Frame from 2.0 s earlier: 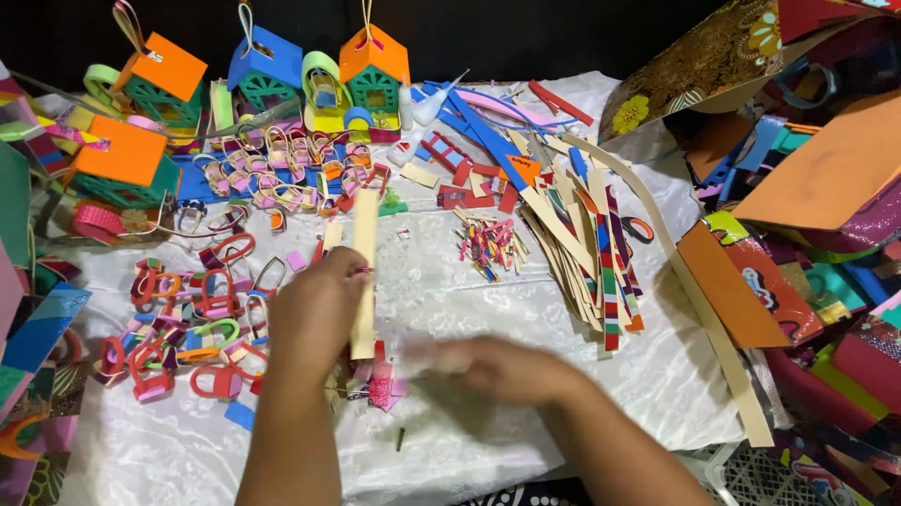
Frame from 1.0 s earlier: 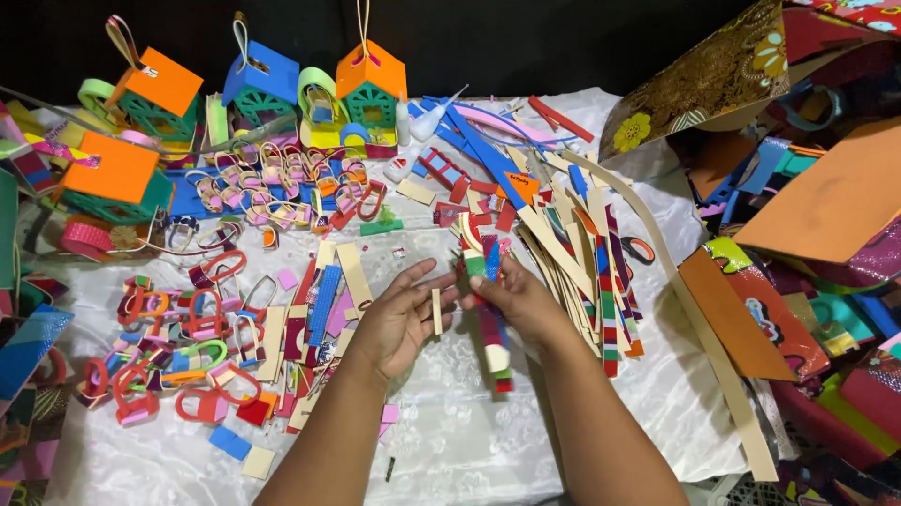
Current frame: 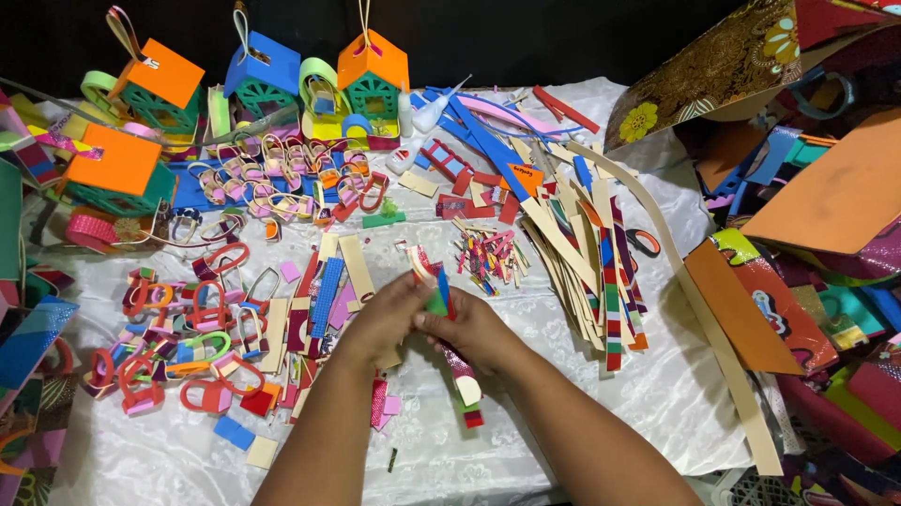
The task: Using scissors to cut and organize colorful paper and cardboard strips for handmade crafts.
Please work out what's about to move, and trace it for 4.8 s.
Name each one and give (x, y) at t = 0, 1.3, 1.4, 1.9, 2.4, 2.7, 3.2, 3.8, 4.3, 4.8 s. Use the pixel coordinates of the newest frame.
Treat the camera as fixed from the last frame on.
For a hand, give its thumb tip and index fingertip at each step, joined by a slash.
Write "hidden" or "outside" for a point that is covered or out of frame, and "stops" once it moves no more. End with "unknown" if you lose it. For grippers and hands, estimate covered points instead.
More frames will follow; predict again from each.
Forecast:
black and orange scissors: (639, 240) (639, 240) (633, 241) (601, 242) (561, 243) (532, 244) (522, 252) (512, 261) (493, 281) (437, 293)
bunch of multicolored patterned strips: (445, 323) (462, 321) (462, 316) (440, 312) stops
short maroon and cream strip: hidden hidden hidden (420, 261) (420, 304) (427, 298) (419, 280) (418, 271) stops
left hand: (431, 283)/(439, 276) (444, 297)/(425, 260) (443, 293)/(417, 255) (436, 285)/(407, 247) (409, 276)/(411, 250) (421, 296)/(421, 238) (422, 284)/(412, 231) (417, 263)/(416, 266) stops
right hand: (414, 319)/(422, 312) (530, 264)/(532, 257) (623, 233)/(624, 223) (638, 241)/(631, 233) (663, 194)/(700, 165) (544, 241)/(527, 210) (453, 324)/(435, 293) (510, 262)/(511, 239) (497, 265)/(486, 228) (450, 301)/(431, 280)

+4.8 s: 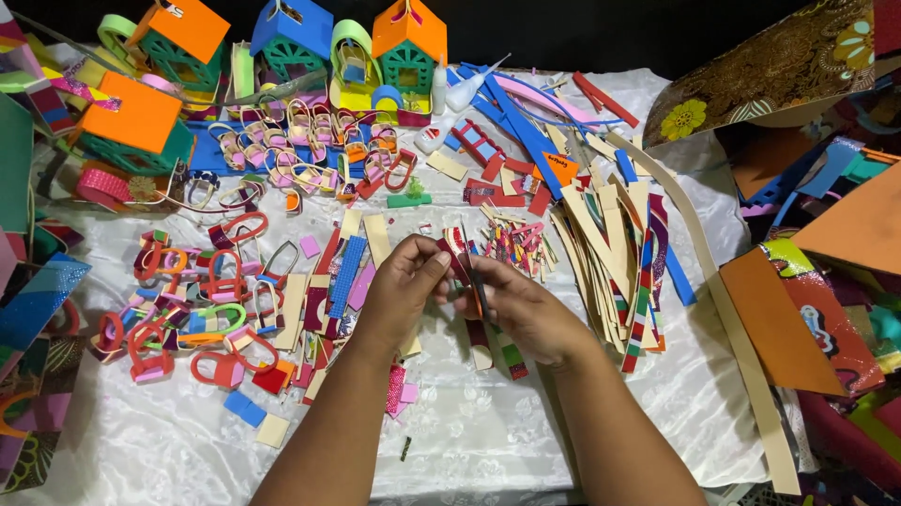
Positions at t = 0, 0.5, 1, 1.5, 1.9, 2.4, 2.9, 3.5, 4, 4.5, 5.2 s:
black and orange scissors: (473, 285) (501, 292) (472, 319) (470, 314) (469, 316) (468, 316) (468, 311) (471, 313) (465, 325) stops
short maroon and cream strip: (453, 261) (437, 255) (431, 253) (437, 255) (437, 257) (437, 257) (434, 255) (438, 258) (431, 276) (436, 284) (435, 291)
left hand: (445, 258)/(445, 261) (429, 252)/(431, 254) (425, 250)/(424, 253) (430, 252)/(430, 257) (430, 254)/(432, 259) (431, 253)/(432, 259) (428, 253)/(431, 258) (432, 259)/(436, 258) (439, 287)/(451, 278) (445, 295)/(456, 289) (434, 291)/(444, 285)
right hand: (484, 295)/(461, 271) (478, 317)/(471, 280) (456, 346)/(448, 303) (451, 341)/(447, 296) (450, 346)/(444, 299) (451, 347)/(447, 300) (451, 340)/(449, 302) (449, 336)/(451, 302) (449, 357)/(451, 316) (449, 363)/(449, 322) (450, 362)/(454, 324)

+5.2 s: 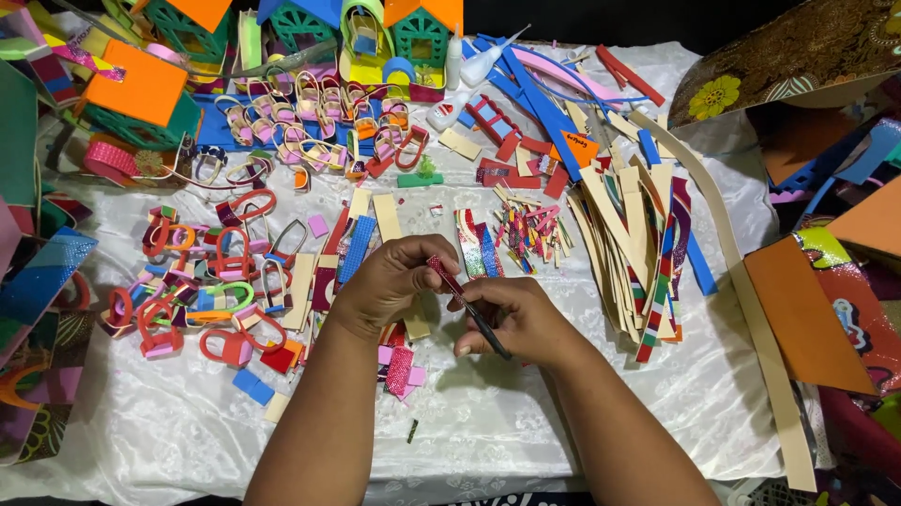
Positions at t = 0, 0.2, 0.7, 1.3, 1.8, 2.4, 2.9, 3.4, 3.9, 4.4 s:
black and orange scissors: (474, 315) (475, 316) (477, 319) (475, 313) (478, 314) (480, 313) (520, 266) (520, 260) (599, 223) (591, 225)
short maroon and cream strip: (443, 274) (445, 277) (452, 282) (453, 281) (455, 279) (451, 277) (447, 250) hidden hidden hidden
left hand: (442, 274)/(453, 268) (445, 279)/(457, 274) (455, 285)/(466, 278) (455, 285)/(466, 277) (459, 285)/(469, 276) (455, 280)/(467, 278) (440, 242)/(452, 234) (389, 261)/(397, 237) (380, 258)/(373, 236) (506, 227)/(493, 226)
right hand: (457, 347)/(463, 308) (457, 349)/(459, 307) (454, 359)/(464, 293) (453, 356)/(479, 300) (455, 349)/(484, 299) (453, 341)/(485, 300) (485, 284)/(495, 251) (485, 266)/(499, 240) (561, 224)/(584, 207) (557, 229)/(581, 206)

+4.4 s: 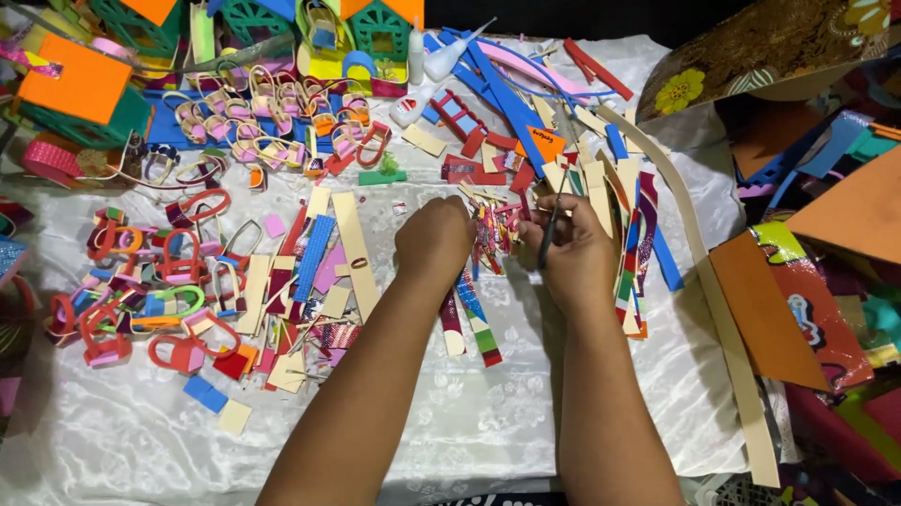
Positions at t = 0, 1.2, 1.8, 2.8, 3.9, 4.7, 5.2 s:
black and orange scissors: (552, 222) (496, 258) (485, 260) (473, 265) (509, 240) (457, 311) (443, 312)
thin pink strip: hidden (444, 254) (446, 254) (432, 248) (464, 247) (410, 264) (405, 280)
left hand: (470, 224)/(458, 224) (435, 253)/(424, 246) (443, 259)/(433, 251) (432, 240)/(423, 239) (450, 264)/(453, 257) (409, 271)/(412, 258) (402, 283)/(409, 276)
right hand: (518, 227)/(542, 203) (458, 283)/(474, 252) (444, 280)/(463, 248) (439, 286)/(453, 257) (459, 256)/(489, 231) (419, 334)/(422, 292) (412, 342)/(411, 302)

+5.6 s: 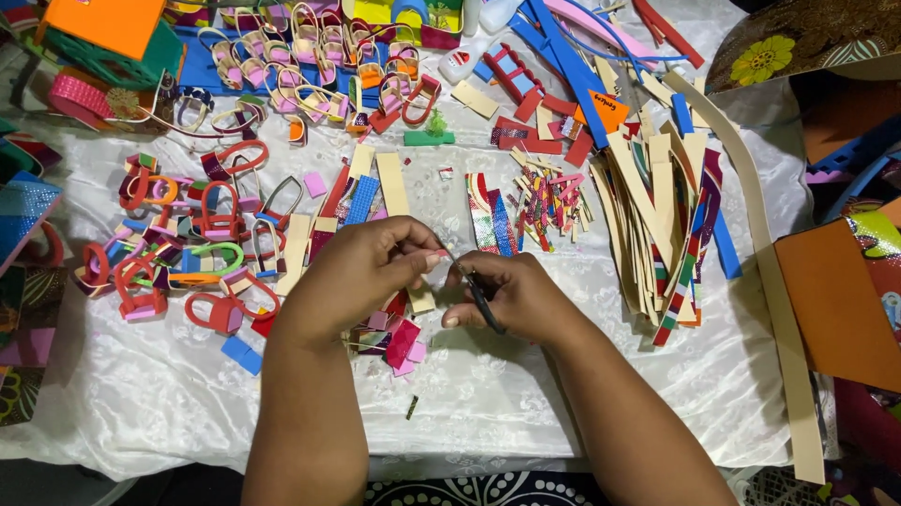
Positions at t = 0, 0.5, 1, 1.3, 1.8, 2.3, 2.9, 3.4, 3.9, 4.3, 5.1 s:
black and orange scissors: (473, 288) (540, 250) (589, 203) (596, 199) (627, 200) (630, 200) (571, 199) (598, 206) (589, 207) (594, 225) (550, 235)
thin pink strip: (439, 254) (508, 228) hidden hidden hidden hidden hidden (572, 189) (559, 203) (547, 216) (510, 233)
small red rectangular piece: (403, 342) (403, 342) (403, 342) (403, 342) (403, 342) (435, 279) (476, 203) (489, 231) (498, 237) stops
left hand: (431, 264)/(440, 258) (496, 231)/(500, 220) (369, 184)/(363, 168) (372, 212)/(366, 210) (412, 292)/(401, 296) (384, 335)/(387, 332) (474, 210)/(458, 181) (487, 229)/(485, 210) (494, 239)/(497, 216) stops
right hand: (443, 322)/(448, 286) (480, 268)/(502, 238) (551, 218)/(569, 203) (566, 209)/(579, 199) (589, 205)/(610, 189) (603, 200)/(614, 193) (570, 222)/(577, 194) (568, 220)/(583, 199) (577, 227)/(580, 203) (551, 233)/(563, 204) (512, 250)/(528, 215)

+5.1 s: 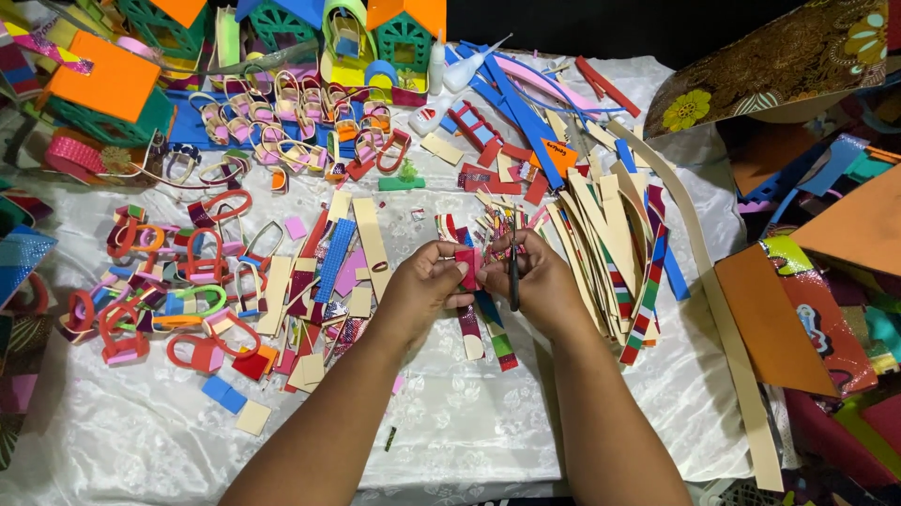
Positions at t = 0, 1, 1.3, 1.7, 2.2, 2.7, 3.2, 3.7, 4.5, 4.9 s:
black and orange scissors: (514, 264) (507, 265) (508, 265) (504, 270) (502, 270) (546, 248) (503, 311) (500, 307) (497, 302) (492, 299)
thin pink strip: (477, 264) (472, 263) (471, 261) (470, 261) (468, 258) (523, 233) (527, 226) stops
left hand: (466, 265)/(470, 251) (471, 267)/(469, 252) (471, 267)/(469, 251) (468, 265)/(466, 248) (469, 262)/(467, 245) (456, 256)/(456, 245) (451, 246)/(449, 249) (453, 249)/(450, 255) stops
right hand: (480, 279)/(493, 247) (473, 278)/(487, 243) (472, 279)/(487, 241) (467, 286)/(482, 242) (463, 285)/(479, 239) (512, 259)/(528, 230) (475, 336)/(464, 284) (471, 336)/(464, 290) (468, 330)/(462, 284) (461, 325)/(461, 294)

